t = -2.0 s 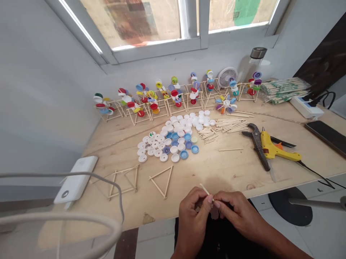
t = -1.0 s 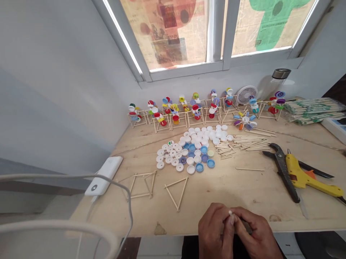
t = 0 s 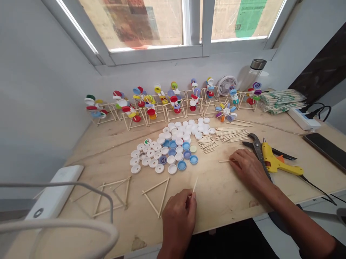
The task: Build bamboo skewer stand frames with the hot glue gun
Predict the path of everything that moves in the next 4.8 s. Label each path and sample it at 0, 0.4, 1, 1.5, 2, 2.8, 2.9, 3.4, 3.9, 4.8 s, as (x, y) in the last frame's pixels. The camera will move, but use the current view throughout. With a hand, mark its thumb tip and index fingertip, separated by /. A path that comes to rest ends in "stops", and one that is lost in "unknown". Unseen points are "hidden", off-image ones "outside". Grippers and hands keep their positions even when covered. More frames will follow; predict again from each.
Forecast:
bamboo skewer: (194, 189) (198, 183) (198, 184) (199, 181) stops
bamboo skewer: (228, 161) (220, 172) (209, 179) (209, 179) (210, 179) (210, 180) (210, 181) (209, 181) (213, 183) (213, 183)
yellow hot glue gun: (275, 163) (275, 163) (275, 163) (275, 163) (275, 163) (275, 163) (275, 163) (275, 163) (275, 163) (282, 159)
left hand: (193, 197)/(194, 199) (194, 188)/(197, 190) (198, 186)/(199, 188) (198, 187)/(199, 190) (197, 186)/(198, 189) (197, 187)/(199, 185) stops
right hand: (231, 161)/(231, 162) (226, 173)/(225, 176) (214, 180)/(215, 184) (214, 181)/(216, 185) (214, 181)/(215, 185) (213, 182)/(214, 184) (213, 181)/(214, 184) (213, 182)/(214, 184) (234, 176)/(232, 173) (283, 164)/(281, 157)

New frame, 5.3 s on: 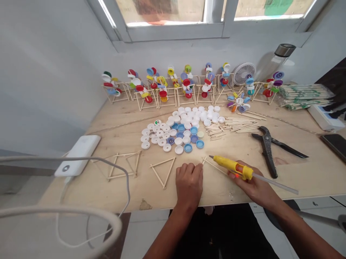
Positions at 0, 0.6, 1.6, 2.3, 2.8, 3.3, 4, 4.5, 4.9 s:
yellow hot glue gun: (235, 168) (228, 166) (227, 166) (231, 171) (295, 155) (283, 150) (283, 154) stops
right hand: (231, 174)/(229, 174) (224, 172)/(228, 175) (223, 172)/(229, 176) (226, 177)/(228, 179) (288, 159)/(291, 151) (285, 154)/(286, 149) (216, 169)/(216, 169) (217, 166)/(216, 169) (215, 165)/(214, 167)

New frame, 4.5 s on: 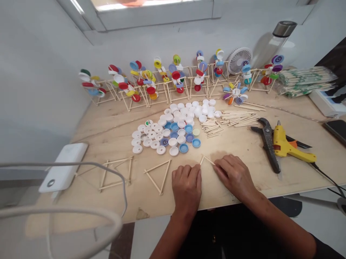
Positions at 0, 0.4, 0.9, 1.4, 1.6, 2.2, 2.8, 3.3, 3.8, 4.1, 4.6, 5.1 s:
bamboo skewer: (202, 161) (201, 161) (202, 161) (202, 162) (202, 162) (203, 163) (201, 179) (200, 179) (202, 181) stops
bamboo skewer: (211, 162) (210, 162) (209, 162) (207, 161) (207, 161) (207, 161) (216, 168) (215, 168) stops
left hand: (198, 171)/(200, 169) (198, 171)/(200, 168) (198, 171)/(200, 168) (198, 171)/(200, 169) (198, 171)/(200, 169) (198, 171)/(200, 169) (189, 186)/(196, 182) (188, 190)/(194, 189) (191, 191)/(198, 191) (191, 191)/(197, 189) (183, 198)/(188, 194) (193, 185)/(195, 182)
right hand: (216, 166)/(216, 168) (214, 165)/(214, 167) (214, 165)/(213, 166) (214, 167)/(209, 164) (214, 166)/(209, 163) (215, 165)/(210, 164) (231, 174)/(226, 172) (232, 177)/(227, 176) (231, 178)/(226, 179) (231, 178)/(227, 178) (257, 171)/(252, 167) (291, 158)/(289, 145)

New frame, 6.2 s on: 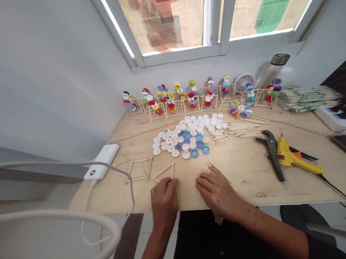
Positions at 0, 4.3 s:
left hand: (173, 187)/(179, 181) (199, 159)/(201, 161)
right hand: (203, 191)/(197, 190) (248, 184)/(238, 181)

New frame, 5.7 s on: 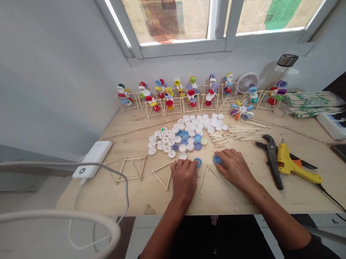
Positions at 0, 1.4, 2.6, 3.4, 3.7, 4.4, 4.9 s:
bamboo skewer: hidden hidden (247, 157) (216, 192) (215, 191) stops
blue bottle cap: (198, 163) (196, 153) stops
blue bottle cap: (217, 160) (205, 150) stops
left hand: (195, 167)/(199, 165) (194, 157)/(197, 159) (197, 160)/(200, 161) (199, 199)/(203, 199) (198, 196)/(200, 197) (199, 194)/(202, 194) (199, 194)/(202, 194)
right hand: (219, 163)/(215, 156) (234, 144)/(231, 142) (254, 155)/(254, 153) (229, 187)/(228, 186) (230, 192)/(228, 191) (231, 187)/(228, 188) (230, 186)/(228, 186)

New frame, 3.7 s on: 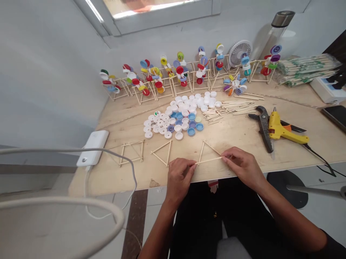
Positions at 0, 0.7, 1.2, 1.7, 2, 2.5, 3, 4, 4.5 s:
yellow hot glue gun: (281, 129) (281, 129) (281, 129) (281, 129) (281, 129) (281, 129) (277, 127) (281, 145) (251, 169)
left hand: (194, 165)/(197, 166) (196, 165)/(198, 164) (196, 165)/(199, 165) (197, 165)/(199, 165) (194, 166)/(198, 163) (208, 161)/(210, 160) (207, 160)/(210, 161) (207, 160)/(210, 161) (204, 158)/(207, 159)
right hand: (223, 158)/(222, 159) (224, 155)/(222, 157) (224, 155)/(222, 156) (224, 155)/(222, 155) (224, 155)/(221, 155) (224, 155)/(221, 156) (284, 136)/(280, 127) (272, 154)/(269, 148) (246, 174)/(249, 176)

